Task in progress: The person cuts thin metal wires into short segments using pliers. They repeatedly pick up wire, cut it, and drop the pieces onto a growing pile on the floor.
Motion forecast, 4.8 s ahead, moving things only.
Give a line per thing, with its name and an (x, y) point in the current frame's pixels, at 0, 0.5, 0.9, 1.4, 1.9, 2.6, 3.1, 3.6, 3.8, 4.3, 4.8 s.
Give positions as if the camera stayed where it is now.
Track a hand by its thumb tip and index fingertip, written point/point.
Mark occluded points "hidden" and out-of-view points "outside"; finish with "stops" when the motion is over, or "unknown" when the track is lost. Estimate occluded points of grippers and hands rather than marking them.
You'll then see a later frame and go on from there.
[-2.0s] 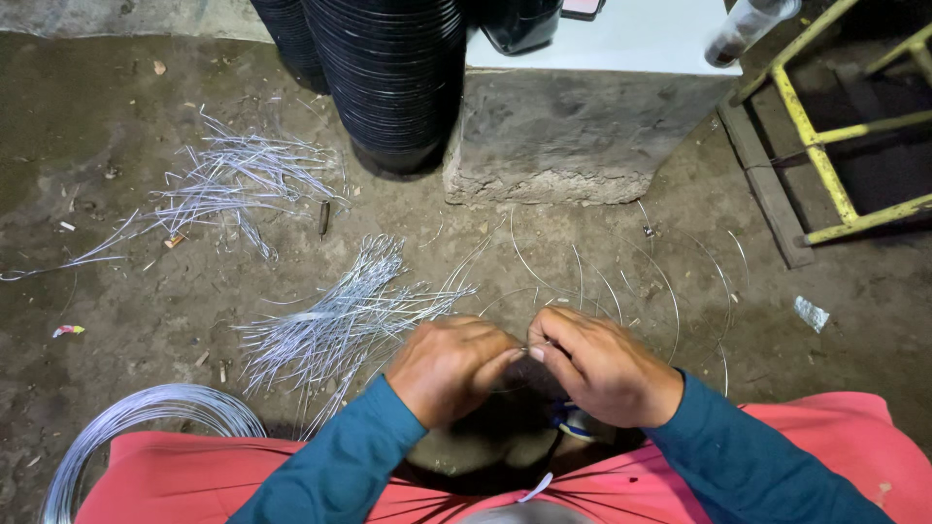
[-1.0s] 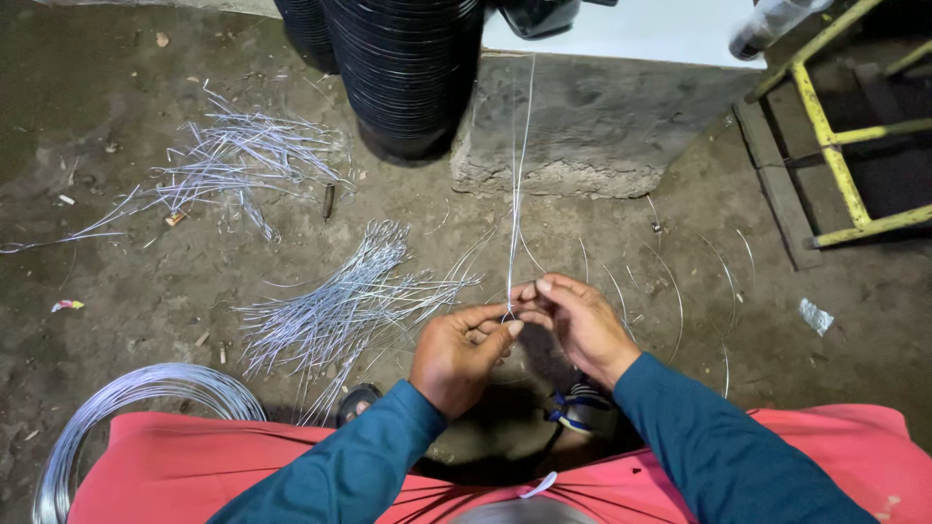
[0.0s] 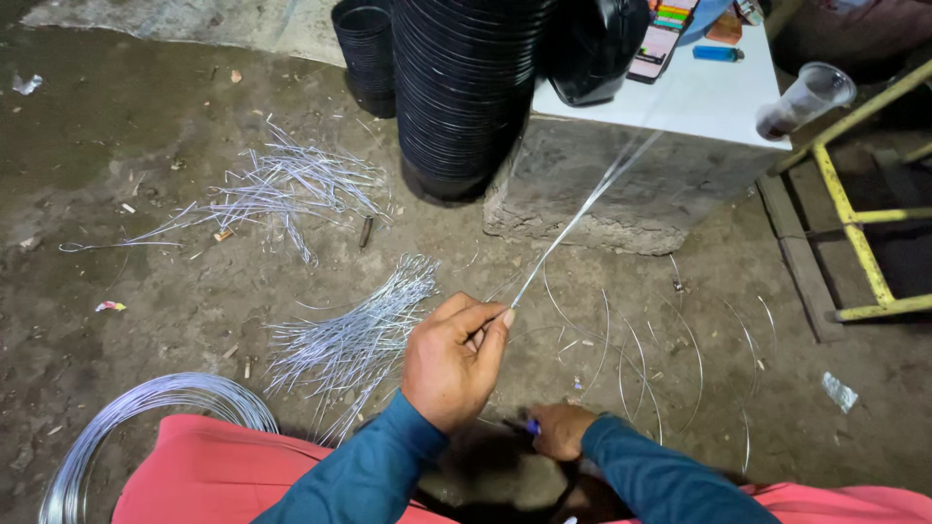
blue and cream handled pliers: (533, 426) (598, 353) (591, 330) (561, 353) (560, 358) (558, 361) (558, 365) (560, 361) (564, 356) (551, 361) (553, 363)
long multi-strand wire piece: (574, 223) (577, 219) (584, 218) (598, 240) (599, 243) (576, 263) (596, 274) (600, 257) (595, 265) (592, 255) (578, 277)
left hand: (506, 320)/(504, 313) (503, 321)/(504, 315) (501, 324)/(502, 318) (505, 329)/(509, 320) (505, 331)/(506, 323) (508, 328)/(512, 332) (503, 331)/(516, 341) (508, 326)/(521, 335) (518, 340)/(505, 314) (511, 338)/(507, 310) (498, 347)/(506, 308)
right hand: (540, 447)/(537, 428) (592, 369)/(608, 327) (574, 345)/(595, 323) (549, 380)/(549, 357) (550, 384)/(559, 371) (545, 389)/(548, 378) (545, 385)/(545, 365) (547, 379)/(550, 366) (550, 376)/(555, 361) (543, 391)/(543, 379) (546, 393)/(544, 379)

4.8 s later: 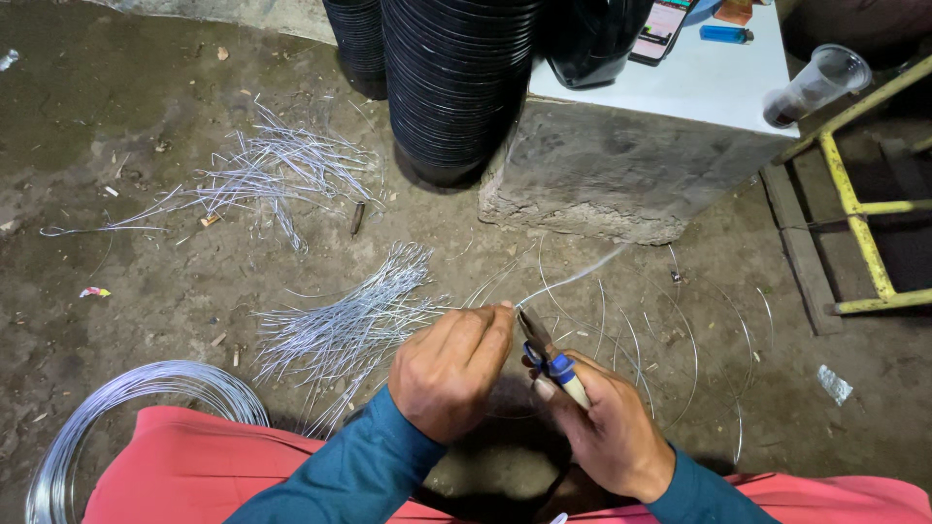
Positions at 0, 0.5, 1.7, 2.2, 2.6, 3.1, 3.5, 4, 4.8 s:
long multi-strand wire piece: (582, 272) (582, 275) (589, 263) (584, 256) (598, 247) (594, 245) (595, 242) (596, 241) (608, 238)
left hand: (496, 345)/(505, 304) (502, 346)/(509, 305) (512, 330)/(511, 319) (511, 324)/(514, 322) (508, 323)/(514, 325) (505, 323)/(514, 329) (505, 324)/(514, 330) (503, 324)/(515, 330) (512, 330)/(514, 325)

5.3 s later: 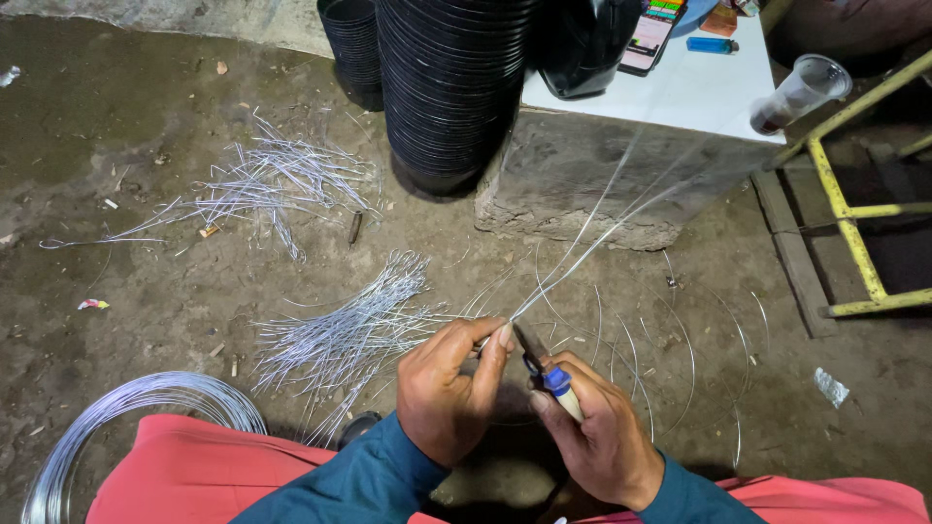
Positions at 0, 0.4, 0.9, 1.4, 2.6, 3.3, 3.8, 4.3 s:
blue and cream handled pliers: (550, 377) (553, 368) (551, 371) (556, 370) (591, 328) (576, 335) (568, 342) (560, 353)
long multi-strand wire piece: (594, 245) (586, 238) (596, 241) (596, 233) (472, 240) (480, 261) (480, 257) (454, 289)
left hand: (506, 335)/(501, 325) (495, 321)/(503, 325) (496, 325)/(509, 336) (503, 326)/(511, 334) (528, 344)/(535, 343) (526, 349)/(540, 343) (523, 350)/(535, 344) (436, 271)/(453, 269)
right hand: (539, 398)/(539, 388) (543, 389)/(542, 382) (537, 388)/(536, 366) (543, 385)/(547, 378) (557, 372)/(576, 372) (549, 376)/(564, 376) (545, 384)/(551, 376) (546, 393)/(548, 387)

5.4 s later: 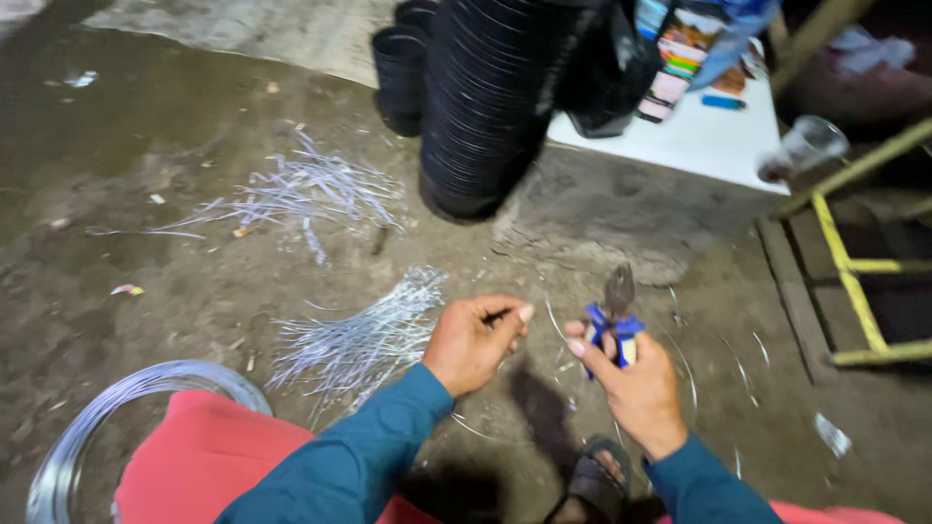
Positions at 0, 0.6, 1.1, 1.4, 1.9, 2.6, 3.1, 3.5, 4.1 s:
blue and cream handled pliers: (615, 320) (608, 322) (611, 320) (611, 318) (608, 333) (564, 360) (566, 364) (555, 375) (549, 386)
long multi-strand wire piece: (542, 316) (565, 346) (563, 345) (562, 342) (542, 324) (534, 313) (528, 318) (517, 329) (318, 175)
left hand: (525, 315)/(529, 315) (559, 356)/(559, 356) (553, 353)/(554, 356) (551, 354)/(551, 354) (533, 336)/(533, 336) (523, 326)/(526, 330) (524, 331)/(527, 333) (514, 330)/(516, 332) (314, 163)/(290, 163)
right hand: (576, 349)/(578, 335) (574, 342)/(578, 340) (578, 338)/(583, 340) (578, 336)/(607, 359) (589, 343)/(588, 345) (557, 372)/(561, 359) (561, 381)/(577, 392) (552, 394)/(562, 416) (550, 404)/(569, 409)

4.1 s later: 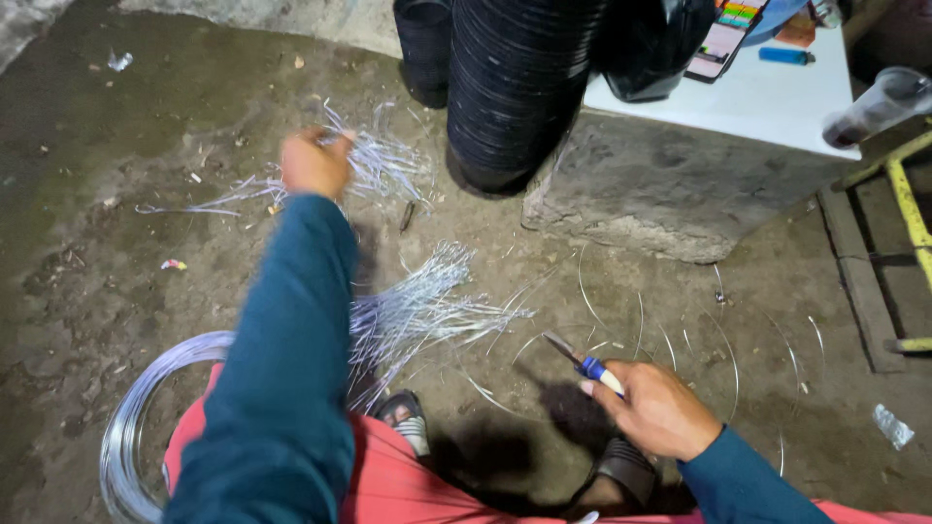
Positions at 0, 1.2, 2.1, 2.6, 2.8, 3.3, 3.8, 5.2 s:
blue and cream handled pliers: (588, 367) hidden hidden (599, 490) stops
straight wire with looped end: hidden hidden (469, 300) (500, 316) (511, 304) (524, 251) (544, 248) (598, 308)
curved thin wire: hidden (554, 317) (560, 313) (563, 311) (569, 305) (579, 327) (587, 342) (614, 305)
left hand: (350, 134)/(327, 134) (479, 334)/(491, 330) (465, 297)/(469, 296) (495, 325)/(496, 325) (509, 307)/(509, 306) (521, 255)/(522, 246) (541, 252)/(535, 240) (590, 315)/(597, 297)
right hand: (589, 386)/(609, 392) (601, 482)/(604, 476) (555, 378)/(547, 368) (588, 364)/(588, 365) (592, 345)/(591, 340) (609, 313)/(617, 303) (598, 337)/(593, 337) (611, 317)/(605, 309)

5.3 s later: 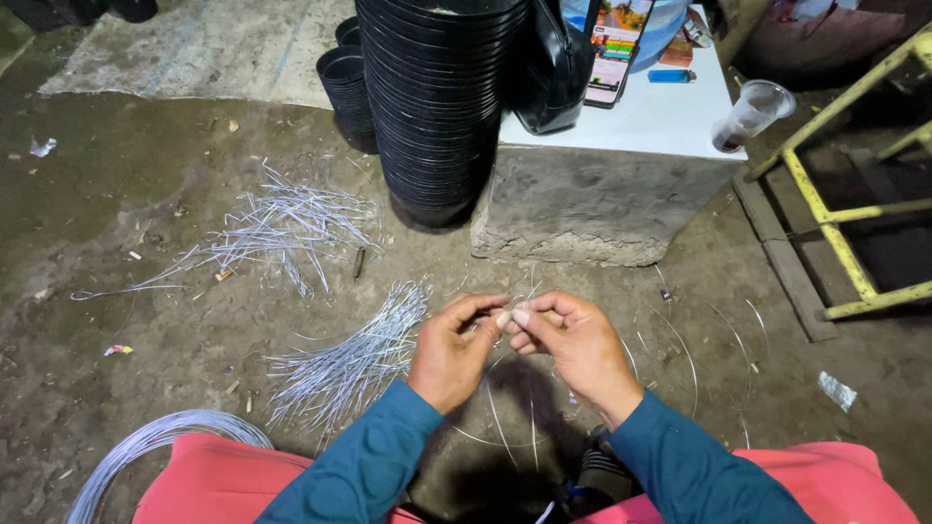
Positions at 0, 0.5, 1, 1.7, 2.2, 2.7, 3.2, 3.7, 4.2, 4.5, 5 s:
straight wire with looped end: (492, 381) (516, 322) (515, 317) (530, 301) (486, 300) (500, 281) (461, 289) (464, 285) (518, 272) (555, 289) (547, 295)
curved thin wire: (527, 303) (530, 304) (533, 298) (546, 297) (489, 299) (510, 268) (465, 272) (467, 265) (534, 255) (576, 279) (572, 286)
left hand: (504, 321)/(509, 302) (513, 334)/(510, 317) (506, 332)/(510, 314) (481, 331)/(488, 316) (478, 331)/(484, 312) (476, 322)/(494, 324) (457, 310)/(475, 309) (463, 313)/(480, 310) (477, 329)/(496, 336) (495, 344)/(508, 353) (477, 334)/(481, 326)
right hand: (524, 314)/(516, 314) (539, 300)/(535, 304) (533, 310)/(532, 317) (596, 281)/(591, 287) (612, 283)/(606, 287) (600, 278)/(597, 279) (459, 421)/(469, 383) (465, 408)/(473, 382) (580, 281)/(569, 261) (639, 255)/(620, 241) (649, 257)/(635, 255)

